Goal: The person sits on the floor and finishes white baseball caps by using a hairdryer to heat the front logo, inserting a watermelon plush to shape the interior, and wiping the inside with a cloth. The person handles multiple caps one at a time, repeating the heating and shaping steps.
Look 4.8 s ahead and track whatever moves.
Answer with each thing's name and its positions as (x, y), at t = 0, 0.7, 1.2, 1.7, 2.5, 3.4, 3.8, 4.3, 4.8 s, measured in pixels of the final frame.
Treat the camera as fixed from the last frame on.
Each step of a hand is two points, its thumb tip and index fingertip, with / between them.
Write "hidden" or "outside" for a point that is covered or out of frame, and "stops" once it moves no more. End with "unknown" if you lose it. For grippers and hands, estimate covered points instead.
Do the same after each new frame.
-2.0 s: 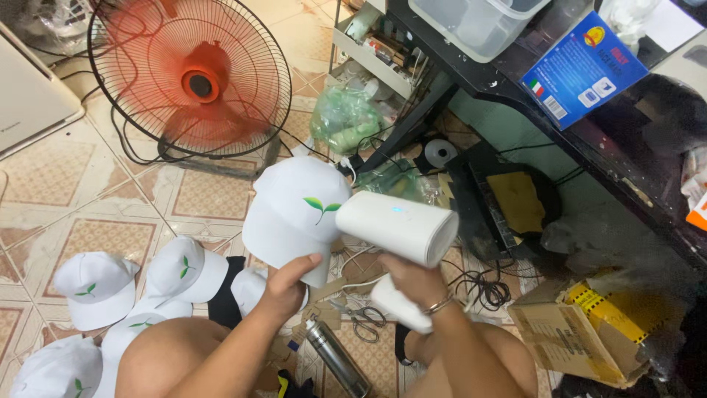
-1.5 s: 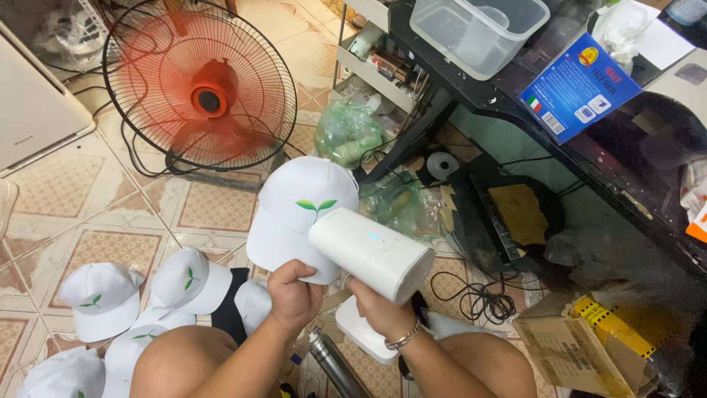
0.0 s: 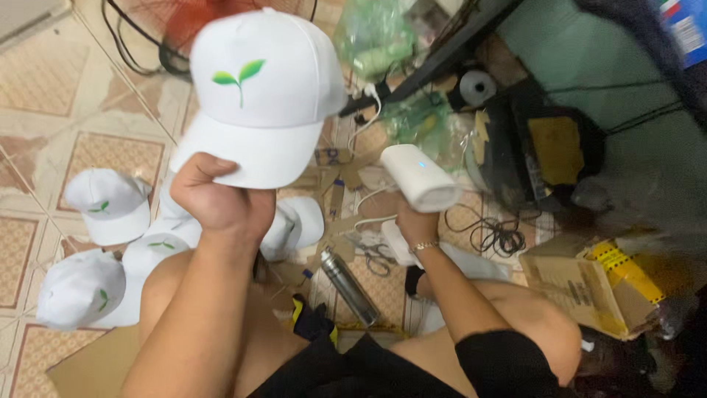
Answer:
white baseball cap with sprout logo: (262, 97) (265, 101) (270, 97) (277, 92) (322, 91) (336, 97) (329, 92) (331, 91) (291, 88)
white handheld dryer: (419, 186) (352, 190) (348, 202) stops
silver spray can: (349, 287) (349, 287) (336, 255) (376, 251) (408, 189) (463, 159) (440, 158) (388, 146) (371, 219)
left hand: (221, 160)/(232, 110) (238, 142)/(240, 108) (250, 145)/(254, 109) (255, 139)/(262, 93) (286, 140)/(296, 94) (298, 156)/(312, 110) (316, 165)/(324, 144) (324, 167)/(329, 167) (288, 132)/(286, 103)
right hand: (397, 198)/(398, 197) (346, 216)/(356, 198) (321, 243)/(331, 206) (393, 231)/(396, 163) (397, 157)/(410, 113) (435, 125)/(464, 71) (410, 127)/(439, 69) (379, 153)/(394, 99) (356, 198)/(371, 166)

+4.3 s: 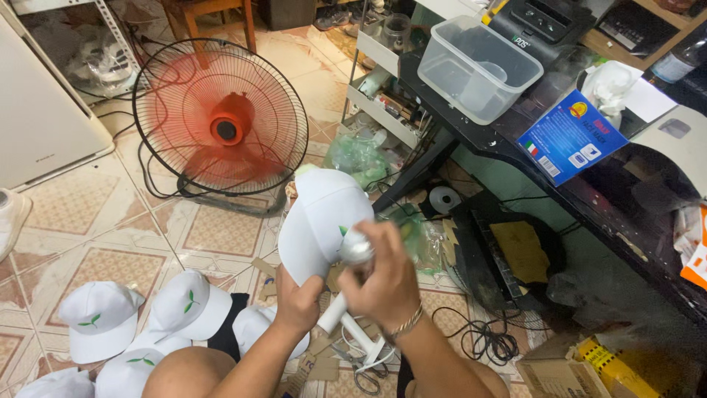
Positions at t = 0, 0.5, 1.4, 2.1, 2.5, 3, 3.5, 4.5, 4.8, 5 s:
white baseball cap with sprout logo: (323, 221) (295, 219) (323, 257) outside outside (442, 327) (323, 287) (285, 230) (295, 235) (317, 263)
silver spray can: (362, 260) (365, 330) (366, 394) stops
watermelon plush toy: hidden hidden hidden outside outside outside (331, 396) stops
green cloth: hidden hidden hidden outside (403, 379) (419, 338) (300, 340) (289, 369) stops
brown patterned cloth: hidden hidden hidden outside outside (262, 361) (267, 390) hidden hidden hidden
small cardboard strip: hidden hidden hidden hidden hidden hidden hidden hidden (370, 238) (419, 237)
left hand: (316, 277)/(320, 277) (290, 251)/(291, 229) (329, 256)/(335, 248) outside outside outside/(269, 377) (340, 343)/(347, 344) (235, 238)/(233, 246) (240, 247)/(241, 252) (256, 280)/(258, 282)
right hand: (356, 265)/(363, 226) (351, 308)/(364, 278) (340, 309)/(347, 286) outside outside (451, 363)/(454, 352) (372, 350)/(370, 342) (301, 276)/(303, 273) (358, 244)/(358, 237) (414, 241)/(409, 231)

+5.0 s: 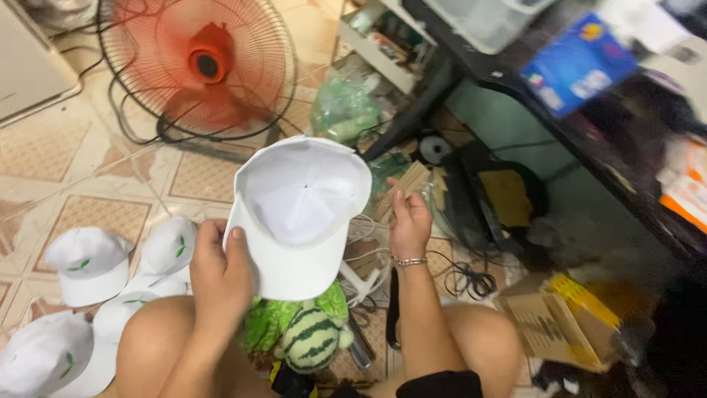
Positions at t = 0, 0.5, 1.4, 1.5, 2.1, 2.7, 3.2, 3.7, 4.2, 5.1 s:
white baseball cap with sprout logo: (298, 216) (350, 389) (346, 391) (345, 385) (341, 391) outside (342, 391) (345, 381) outside outside
small cardboard strip: (402, 190) outside (353, 350) (329, 350) outside outside outside (338, 394) outside outside
left hand: (235, 232)/(237, 234) outside outside/(315, 385) outside/(308, 391) outside outside outside/(266, 363) (302, 393)/(276, 343) (270, 393)/(282, 378) outside/(327, 381)
right hand: (397, 194)/(393, 184) (408, 392)/(401, 383) (368, 364)/(364, 346) (352, 365)/(350, 348) outside/(335, 384) outside outside/(405, 387) (378, 370)/(421, 344) (396, 373)/(379, 368) outside

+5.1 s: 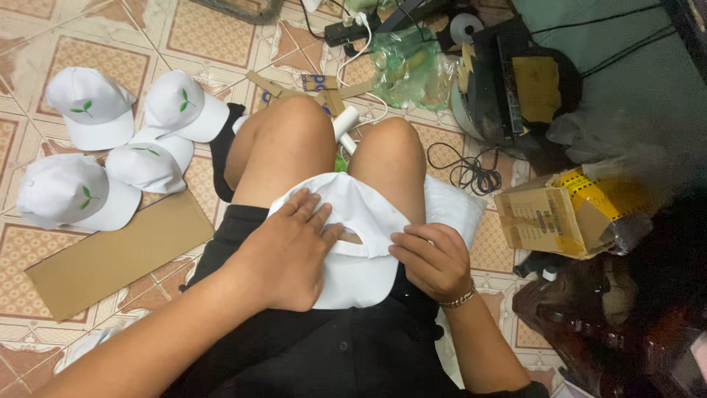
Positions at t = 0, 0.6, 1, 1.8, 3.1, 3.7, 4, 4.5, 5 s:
white baseball cap with sprout logo: (347, 239) (348, 242) (347, 246) (347, 253) (297, 202) (43, 184) (96, 208) (80, 196) (45, 192)
small cardboard strip: (349, 237) (353, 239) (356, 241) (355, 252) hidden hidden hidden hidden hidden
left hand: (321, 272)/(332, 221) (358, 241)/(358, 223) (383, 220)/(382, 203) (378, 240)/(388, 219) (266, 210)/(282, 195) outside/(3, 184) (56, 205)/(68, 202) (28, 202)/(37, 207) outside
right hand: (404, 254)/(396, 247) (385, 232)/(396, 216) (399, 246)/(412, 223) (388, 270)/(415, 249) (296, 281)/(278, 275) (369, 210)/(373, 192) (360, 193)/(362, 180) (333, 176)/(331, 165) (304, 172)/(306, 165)

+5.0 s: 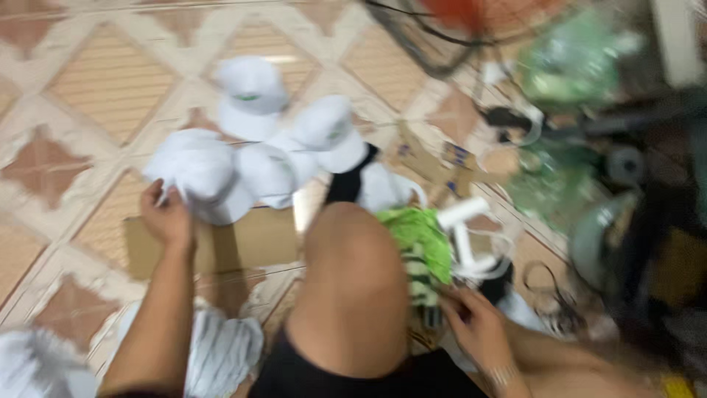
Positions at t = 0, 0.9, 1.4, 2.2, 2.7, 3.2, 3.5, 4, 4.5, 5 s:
watermelon plush toy: (418, 276) (418, 276) (418, 276) (418, 276) (418, 276) (400, 303) (406, 294) outside outside outside
white baseball cap: (387, 188) (429, 213) (603, 212) (558, 282) (599, 246) outside outside outside outside outside
left hand: (177, 190)/(167, 185) (488, 172)/(483, 165) (510, 211)/(507, 201) (552, 223)/(544, 208) (499, 243)/(477, 211) (542, 190)/(530, 180) (540, 179)/(531, 174) (487, 322)/(485, 307) outside/(408, 388) outside/(382, 392)
right hand: (446, 306)/(450, 297) (376, 210)/(383, 204) (511, 220)/(508, 204) (481, 263)/(483, 260) (504, 257)/(502, 245) (395, 307)/(393, 280) (414, 302)/(425, 295) outside outside outside

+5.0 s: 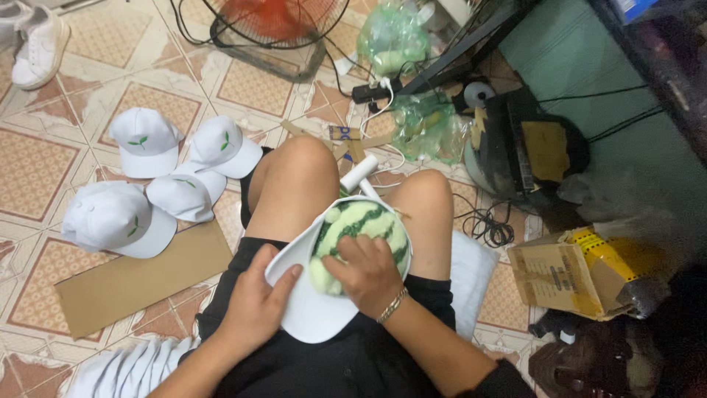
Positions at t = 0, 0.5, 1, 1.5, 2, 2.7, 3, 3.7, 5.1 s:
watermelon plush toy: (359, 243) (355, 171) (310, 52) (307, 54) (337, 97) hidden hidden hidden hidden
green cloth: (326, 195) (323, 205) (320, 212) (300, 214) (466, 201) (389, 265) (377, 264) (380, 278) (383, 283)
brown patterned cloth: (295, 151) (295, 151) (295, 151) (301, 155) (438, 134) hidden hidden hidden (473, 351)
white baseball cap: (334, 271) (330, 203) (296, 82) (292, 86) (319, 125) (339, 299) (338, 292) (346, 285) (346, 298)
left hand: (300, 265)/(289, 270) (300, 200)/(291, 198) (274, 83)/(261, 83) (268, 88)/(256, 83) (285, 131)/(275, 130) (322, 278)/(317, 270) (316, 276)/(310, 274) (325, 280)/(314, 263) (324, 273)/(328, 267)
right hand: (334, 266)/(325, 258) (352, 235)/(328, 214) (324, 217)/(321, 204) (317, 207)/(316, 202) (490, 177)/(473, 157) (348, 301)/(347, 272) (353, 297)/(345, 277) (391, 313)/(383, 284) (336, 251)/(339, 252)

